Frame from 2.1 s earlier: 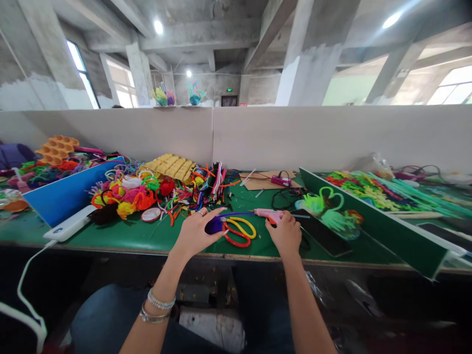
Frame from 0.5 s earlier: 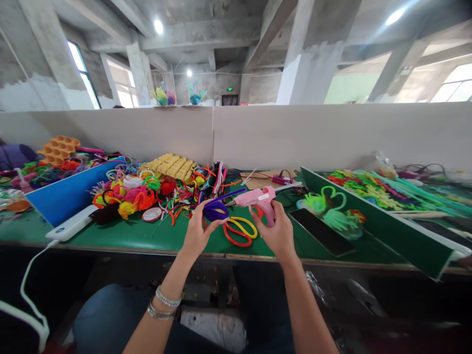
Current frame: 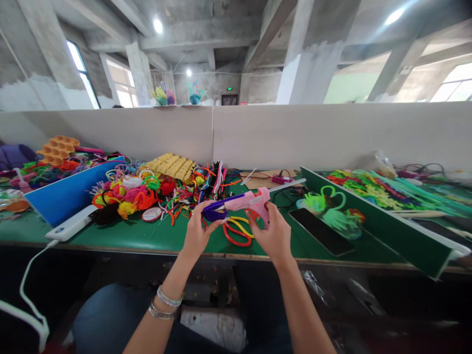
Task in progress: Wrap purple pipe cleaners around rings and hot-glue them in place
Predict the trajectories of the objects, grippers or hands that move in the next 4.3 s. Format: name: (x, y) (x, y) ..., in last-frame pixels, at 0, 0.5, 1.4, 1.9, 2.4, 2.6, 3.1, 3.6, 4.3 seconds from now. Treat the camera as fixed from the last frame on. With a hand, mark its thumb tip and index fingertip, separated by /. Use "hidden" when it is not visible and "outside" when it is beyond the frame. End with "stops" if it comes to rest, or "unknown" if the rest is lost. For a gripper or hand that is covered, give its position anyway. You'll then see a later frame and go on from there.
left hand: (220, 220)/(210, 203) (221, 221)/(210, 204) (219, 221)/(207, 205) (217, 221)/(206, 205) (215, 219)/(205, 203) (215, 219)/(203, 203) (215, 219)/(203, 203) (214, 219)/(200, 203) (216, 220)/(200, 205)
right hand: (249, 212)/(258, 207) (250, 214)/(256, 207) (254, 215)/(258, 211) (255, 214)/(261, 210) (256, 215)/(262, 209) (256, 214)/(262, 209) (257, 214)/(262, 208) (259, 213)/(264, 207) (262, 213)/(266, 206)

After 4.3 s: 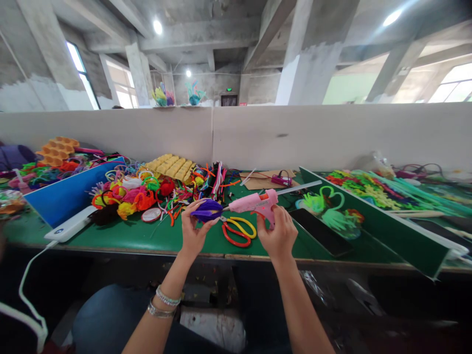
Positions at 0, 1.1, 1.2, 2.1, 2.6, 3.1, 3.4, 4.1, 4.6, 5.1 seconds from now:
purple pipe cleaner bundle: (207, 210) (215, 214) (217, 219) (216, 222) (218, 222) (217, 219) stops
pink hot glue gun: (259, 203) (268, 216) stops
left hand: (214, 221)/(199, 206) (223, 223)/(216, 207) (225, 226)/(220, 211) (224, 228)/(220, 213) (228, 233)/(222, 214) (225, 229)/(216, 211) (224, 229)/(216, 210) (223, 224)/(219, 212) (221, 220)/(219, 208) (218, 217)/(218, 208)
right hand: (261, 213)/(265, 206) (280, 208)/(280, 198) (259, 217)/(259, 203) (228, 224)/(231, 227) (228, 222)/(231, 228) (228, 222)/(232, 231) (228, 222)/(232, 231) (230, 226)/(233, 237) (230, 226)/(238, 240) (232, 227)/(238, 239)

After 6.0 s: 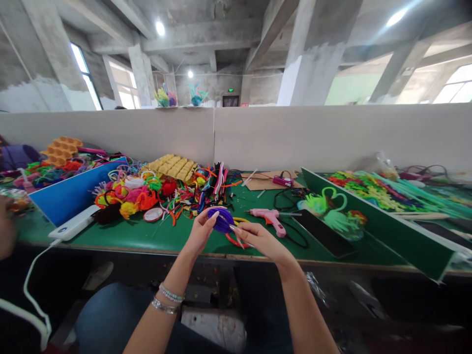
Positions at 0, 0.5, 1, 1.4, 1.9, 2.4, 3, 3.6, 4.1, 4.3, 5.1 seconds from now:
purple pipe cleaner bundle: (221, 219) (221, 219) (221, 220) (221, 219) (221, 218) (220, 218) (221, 220) (220, 217) (224, 224) (222, 221) (211, 210)
left hand: (217, 213)/(222, 208) (219, 216)/(222, 209) (222, 220)/(221, 210) (219, 215)/(221, 209) (218, 214)/(220, 209) (220, 218)/(218, 210) (222, 221)/(220, 211) (217, 216)/(218, 208) (233, 237)/(229, 216) (228, 230)/(225, 214) (202, 202)/(214, 204)
right hand: (233, 228)/(241, 243) (233, 229)/(242, 243) (234, 230)/(240, 243) (234, 227)/(239, 240) (234, 228)/(234, 241) (233, 229)/(239, 242) (233, 229)/(240, 243) (234, 226)/(241, 239) (243, 223)/(245, 229) (250, 216)/(250, 226) (236, 238)/(240, 228)

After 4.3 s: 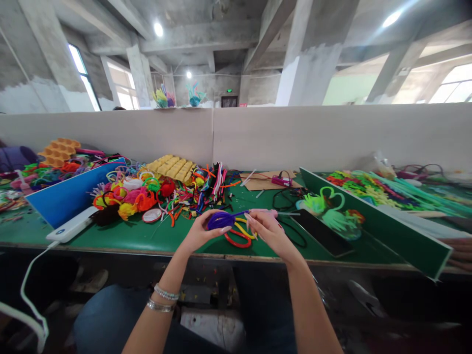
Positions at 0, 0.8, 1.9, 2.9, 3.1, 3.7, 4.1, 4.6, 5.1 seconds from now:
purple pipe cleaner bundle: (221, 221) (209, 211) (213, 225) stops
left hand: (227, 230)/(224, 214) (200, 202)/(212, 205) (220, 233)/(218, 216) (219, 238)/(217, 223) (219, 235)/(217, 223) (216, 229)/(218, 224) stops
right hand: (248, 217)/(249, 226) (235, 238)/(239, 228) (225, 223)/(224, 224) (223, 229)/(221, 228) stops

